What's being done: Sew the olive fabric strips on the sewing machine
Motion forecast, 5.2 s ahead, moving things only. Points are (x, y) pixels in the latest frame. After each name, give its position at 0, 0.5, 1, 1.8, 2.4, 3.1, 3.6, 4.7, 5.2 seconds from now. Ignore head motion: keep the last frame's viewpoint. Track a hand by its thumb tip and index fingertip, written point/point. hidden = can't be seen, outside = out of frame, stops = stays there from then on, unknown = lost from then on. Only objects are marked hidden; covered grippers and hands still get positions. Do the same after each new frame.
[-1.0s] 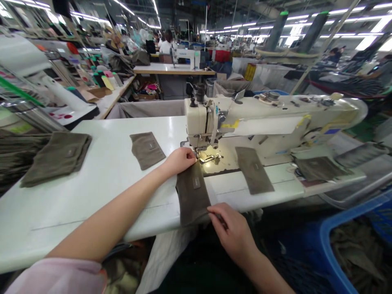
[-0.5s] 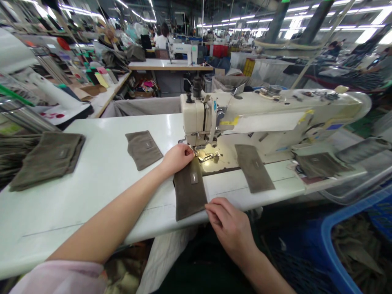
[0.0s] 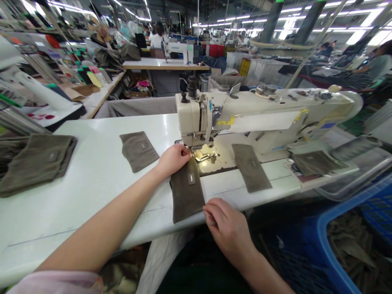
olive fabric strip with label: (187, 189) (187, 187) (186, 183) (185, 171) (181, 161) (179, 150) (175, 143) (141, 152) (141, 152)
olive fabric strip with label: (251, 167) (251, 167) (251, 167) (249, 167) (263, 176) (258, 184) (256, 186) (185, 232) (192, 195)
left hand: (189, 155)/(188, 159) (188, 154)/(184, 153) (193, 221)/(202, 209) (196, 201)/(202, 192) (193, 187)/(198, 180) (191, 171)/(195, 167) (191, 162)/(193, 160) (179, 166)/(188, 170) (190, 161)/(189, 165)
right hand: (210, 212)/(203, 214) (210, 213)/(202, 212) (215, 222)/(200, 208) (262, 178)/(265, 182) (279, 183)/(283, 188) (272, 189)/(277, 190) (273, 190)/(279, 183) (215, 241)/(204, 241) (216, 210)/(216, 204)

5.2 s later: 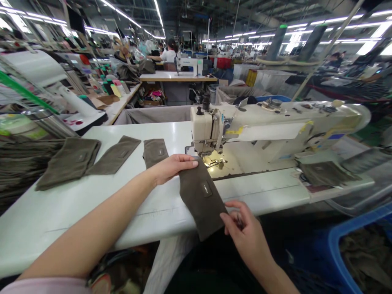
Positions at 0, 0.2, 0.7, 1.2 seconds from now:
olive fabric strip with label: (202, 196) (197, 197) (196, 194) (195, 190)
right hand: (224, 212)/(224, 207) (214, 215)/(212, 209) (226, 216)/(208, 208) (220, 216)/(209, 211)

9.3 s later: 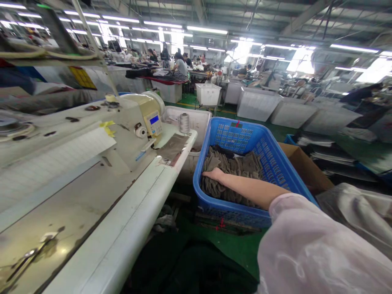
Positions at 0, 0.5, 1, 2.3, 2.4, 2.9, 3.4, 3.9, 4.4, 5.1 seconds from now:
bundle of olive fabric strips: hidden (223, 165) (198, 167) (111, 208) (104, 213) (54, 249) stops
olive fabric strip with label: hidden hidden hidden hidden (118, 196) (111, 193) hidden outside outside outside

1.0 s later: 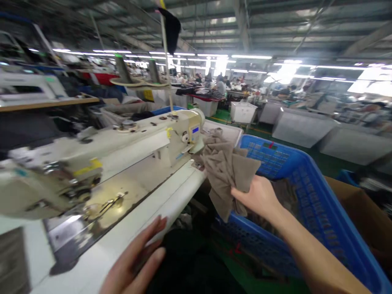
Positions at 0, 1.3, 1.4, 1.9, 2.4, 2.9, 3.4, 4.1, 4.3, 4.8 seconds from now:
bundle of olive fabric strips: (227, 173) (155, 188) (151, 190) (129, 200) stops
olive fabric strip with label: hidden hidden (163, 180) (166, 174) outside (115, 271) (95, 282) (94, 275) (91, 278) (87, 280)
right hand: (233, 188)/(233, 182) (173, 187)/(182, 183) (174, 187)/(183, 186) (175, 167)/(183, 172) (148, 271)/(156, 263) (153, 224)/(157, 223) (146, 243)/(153, 244) (127, 271)/(127, 269) (129, 276)/(120, 282) (127, 278)/(116, 290)

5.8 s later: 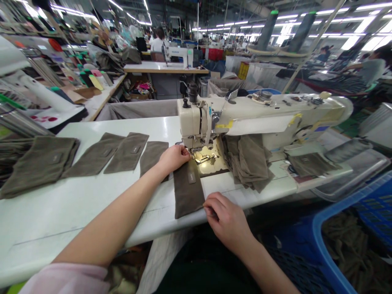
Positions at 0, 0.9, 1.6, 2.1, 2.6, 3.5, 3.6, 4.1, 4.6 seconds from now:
olive fabric strip with label: (153, 158) (153, 158) (153, 158) (153, 158) (153, 158) (153, 158) (153, 158) (153, 158) (131, 148)
olive fabric strip with label: (188, 188) (187, 181) (185, 166) (182, 158) (180, 151) (177, 145) (177, 144) (175, 144) (160, 136)
olive fabric strip with label: hidden hidden hidden (253, 156) (263, 155) (284, 172) (284, 173) (282, 178) (258, 230)
left hand: (188, 157)/(185, 160) (194, 217)/(201, 206) (194, 198)/(198, 189) (193, 186)/(197, 179) (192, 174)/(195, 170) (191, 166)/(192, 163) (191, 166)/(192, 163) (187, 168)/(191, 163) (164, 160)/(170, 151)
right hand: (211, 210)/(205, 212) (212, 212)/(201, 206) (245, 183)/(237, 175) (262, 168)/(266, 177) (283, 157)/(283, 167) (309, 171)/(313, 180) (310, 172)/(315, 182) (302, 176)/(308, 187) (293, 225)/(299, 242)

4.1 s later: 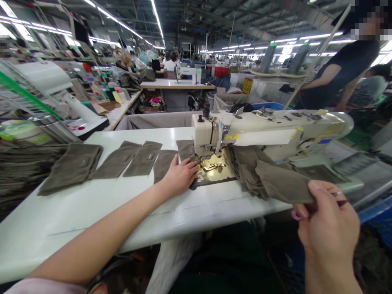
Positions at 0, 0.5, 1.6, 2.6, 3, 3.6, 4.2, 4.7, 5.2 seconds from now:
olive fabric strip with label: (164, 163) (151, 154) (155, 159) stops
olive fabric strip with label: (186, 152) (174, 145) stops
olive fabric strip with label: (286, 184) (265, 229) (207, 230) (198, 201) (197, 197) (196, 195) (195, 192) (195, 187) (195, 184)
left hand: (196, 174)/(200, 170) (176, 166)/(181, 158) (215, 198)/(222, 184) (199, 170)/(196, 172) (198, 166)/(195, 169) (198, 165)/(195, 168) (197, 164)/(194, 166) (204, 216)/(209, 211) (204, 216)/(207, 208)
right hand: (304, 182)/(311, 193) (295, 222)/(303, 241) (223, 214)/(219, 209) (217, 219)/(216, 219) (219, 217)/(211, 215) (218, 215)/(210, 215) (216, 213)/(209, 214) (224, 225)/(208, 212) (219, 215)/(206, 207)

